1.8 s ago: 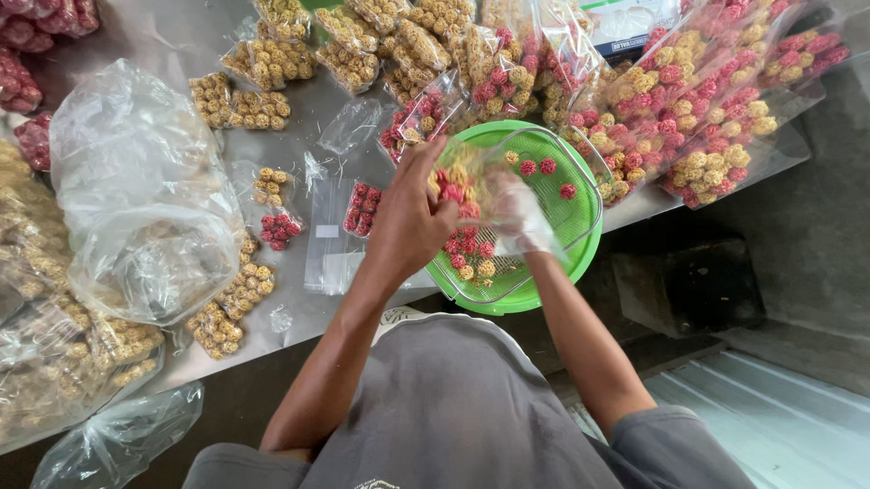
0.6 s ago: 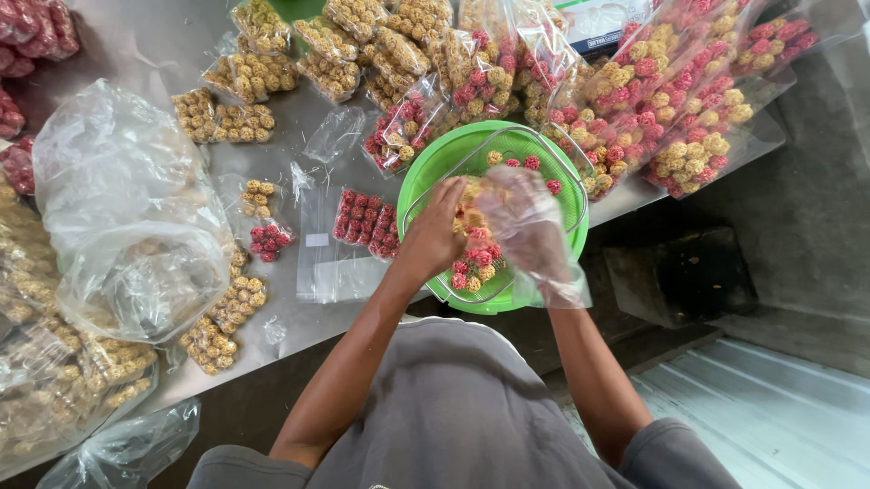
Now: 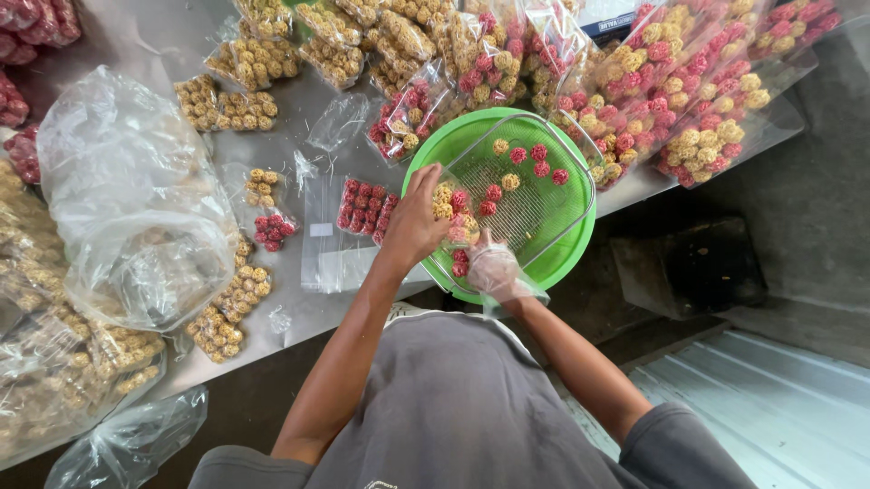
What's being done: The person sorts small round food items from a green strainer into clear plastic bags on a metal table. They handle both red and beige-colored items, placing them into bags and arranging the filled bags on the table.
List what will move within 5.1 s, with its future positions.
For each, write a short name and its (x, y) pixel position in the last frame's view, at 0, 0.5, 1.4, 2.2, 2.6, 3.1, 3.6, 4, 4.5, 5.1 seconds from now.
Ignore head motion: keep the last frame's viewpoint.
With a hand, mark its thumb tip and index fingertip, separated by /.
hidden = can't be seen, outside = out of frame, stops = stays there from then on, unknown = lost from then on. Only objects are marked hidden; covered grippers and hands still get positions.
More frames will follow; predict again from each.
clear bag of mixed red and beige balls: (454, 212) (471, 216) (461, 217) (463, 217) (466, 210) (463, 203) (463, 207) (460, 209) (458, 203) (440, 184)
left hand: (444, 220)/(435, 163) (454, 253)/(466, 180) (432, 232)/(433, 177) (461, 240)/(457, 179) (448, 237)/(448, 172) (456, 232)/(450, 166) (455, 225)/(446, 163) (453, 225)/(442, 162) (444, 227)/(446, 165) (424, 198)/(421, 129)
right hand: (472, 267)/(466, 241) (494, 232)/(497, 189) (478, 231)/(492, 208) (459, 220)/(460, 182) (532, 166)/(526, 156) (524, 191)/(521, 179) (459, 249)/(456, 235) (458, 263)/(460, 240) (479, 180)/(480, 159) (453, 237)/(453, 232)

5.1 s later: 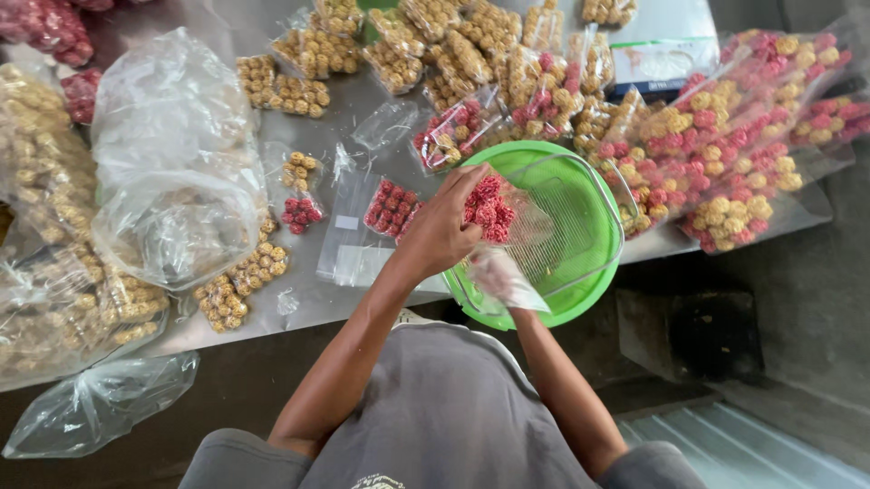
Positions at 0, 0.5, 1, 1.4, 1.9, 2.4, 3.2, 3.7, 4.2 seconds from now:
clear bag of mixed red and beige balls: (492, 211) (424, 162) (395, 106) (388, 82) stops
small clear packet of red balls: (300, 213) (300, 213) (300, 213) (298, 210) (300, 207) (307, 204) (516, 232) (525, 203) (517, 203)
small clear packet of beige balls: (299, 171) (299, 171) (299, 171) (299, 171) (305, 164) (331, 142) (519, 203) (528, 219) (527, 237)
left hand: (476, 222)/(487, 156) (407, 165)/(400, 108) (428, 116)/(417, 69) (302, 194)/(305, 205) (295, 220)/(294, 218) (292, 204)/(293, 200) (509, 210)/(516, 222) (507, 200)/(518, 230) (506, 220)/(493, 218)
right hand: (478, 259)/(478, 254) (531, 195)/(545, 172) (441, 271)/(445, 260) (379, 237)/(383, 230) (318, 162)/(321, 155) (352, 172)/(352, 162) (529, 221)/(540, 209) (555, 200)/(555, 207) (539, 209)/(549, 184)

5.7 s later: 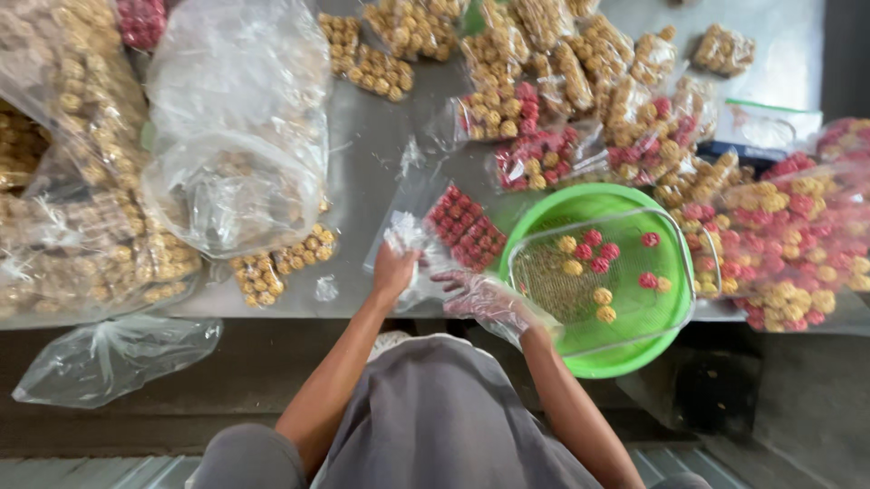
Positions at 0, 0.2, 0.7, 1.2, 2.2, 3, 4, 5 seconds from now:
small clear packet of red balls: (405, 236) (371, 236) (345, 256) stops
small clear packet of beige balls: (408, 244) (373, 249) (344, 269) stops
clear packet of beige balls: (379, 73) (379, 73) (389, 72) (395, 71) (601, 278) hidden hidden hidden
rectangular clear packet of red balls: (478, 243) (478, 243) (487, 230) (480, 210) (569, 305) (569, 304) (576, 282) (578, 334)
left hand: (418, 251)/(408, 242) (382, 232)/(349, 203) (392, 104)/(395, 79) (386, 97)/(380, 88) (571, 294)/(574, 287) (567, 281)/(559, 291) (559, 280)/(557, 295) (554, 335)/(567, 320)
right hand: (453, 301)/(444, 277) (457, 253)/(465, 239) (464, 232)/(476, 212) (473, 225)/(481, 219) (589, 291)/(579, 283) (596, 294)/(581, 291) (592, 299)/(588, 300) (599, 301)/(592, 300)

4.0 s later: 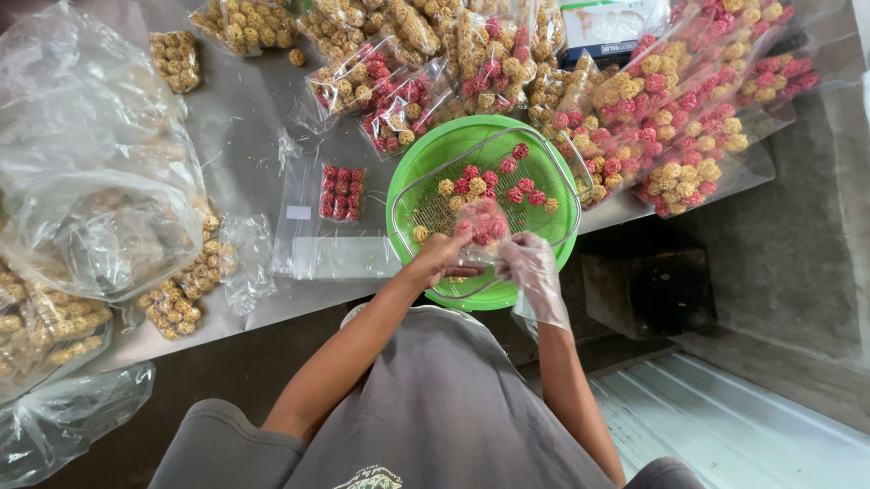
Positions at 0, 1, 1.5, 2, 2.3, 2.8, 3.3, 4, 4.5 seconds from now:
rectangular clear packet of red balls: (481, 231) (495, 281) (479, 290) (440, 266) (202, 264) hidden hidden hidden hidden
clear bag of mixed red and beige balls: hidden hidden hidden hidden hidden hidden hidden (273, 173) (406, 204)
single beige snack ball: (296, 57) (296, 57) (296, 57) (296, 57) (296, 57) (291, 95) hidden hidden hidden
left hand: (470, 233)/(474, 248) (476, 289)/(488, 270) (465, 294)/(481, 277) (422, 273)/(427, 271) (205, 289)/(213, 281) (122, 239)/(116, 243) (157, 220)/(123, 209) (260, 172)/(255, 173) (391, 220)/(369, 196)
right hand: (499, 244)/(498, 246) (509, 244)/(504, 245) (508, 237)/(507, 221) (500, 239)/(501, 231) (361, 120)/(368, 128) (292, 110)/(291, 97) (436, 209)/(450, 200) (462, 249)/(477, 233) (447, 188)/(439, 178)

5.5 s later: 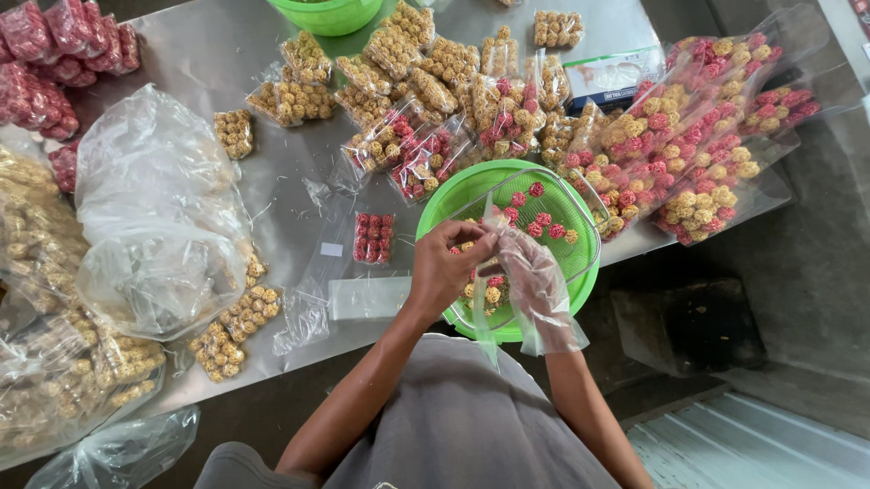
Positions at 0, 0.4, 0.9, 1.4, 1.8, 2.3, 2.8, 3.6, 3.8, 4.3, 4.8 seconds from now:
clear bag of mixed red and beige balls: (484, 272) (484, 272) (484, 257) (487, 246) (503, 240) (509, 236) (470, 229) (466, 234) (472, 233) stops
left hand: (491, 239)/(487, 236) (490, 245)/(480, 247) (470, 229)/(482, 221) (472, 233)/(476, 222) (462, 247)/(474, 194) (513, 295)/(552, 254) (447, 268)/(450, 207) (464, 277)/(452, 209) (476, 274)/(460, 208) (453, 255)/(456, 208) (452, 248)/(457, 212)
right hand: (500, 246)/(484, 228) (497, 241)/(491, 229) (511, 246)/(502, 233) (507, 241)/(506, 240) (536, 233)/(551, 230) (511, 252)/(511, 237) (549, 223)/(542, 207) (501, 261)/(497, 232) (525, 239)/(518, 214) (520, 229)/(524, 211) (491, 302)/(483, 270)

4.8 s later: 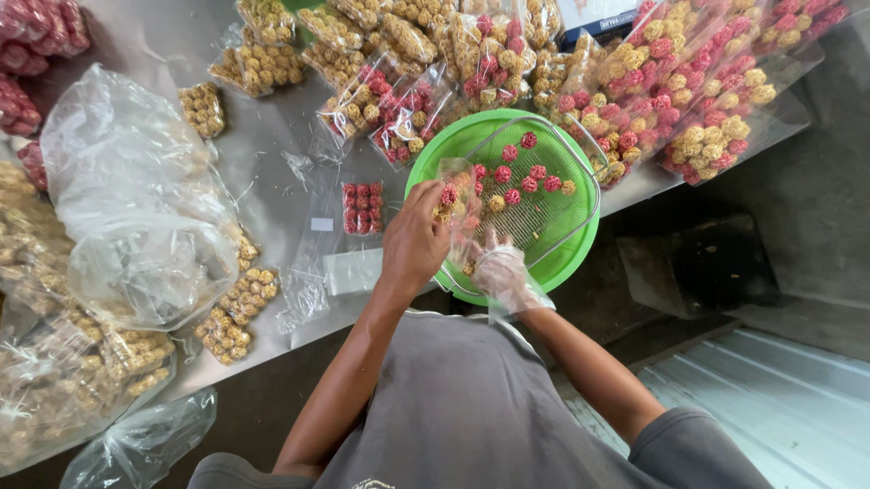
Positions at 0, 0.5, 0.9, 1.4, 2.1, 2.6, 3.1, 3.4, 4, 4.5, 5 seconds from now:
clear bag of mixed red and beige balls: (457, 201) (463, 205) (462, 214) (459, 209) (462, 219) (468, 230) (466, 224) (458, 213) stops
left hand: (435, 224)/(438, 184) (443, 227)/(448, 192) (428, 227)/(437, 183) (431, 212)/(440, 170) (441, 233)/(448, 192) (457, 239)/(472, 198) (452, 241)/(469, 196) (433, 229)/(437, 181) (440, 239)/(433, 178) (449, 240)/(449, 179) (433, 237)/(431, 184)
right hand: (482, 270)/(472, 237) (509, 209)/(508, 180) (509, 176)/(503, 175) (446, 244)/(446, 217) (470, 248)/(466, 225) (463, 254)/(462, 217) (477, 235)/(466, 231) (493, 236)/(502, 210) (483, 268)/(468, 259) (451, 216)/(463, 189) (500, 187)/(527, 154)

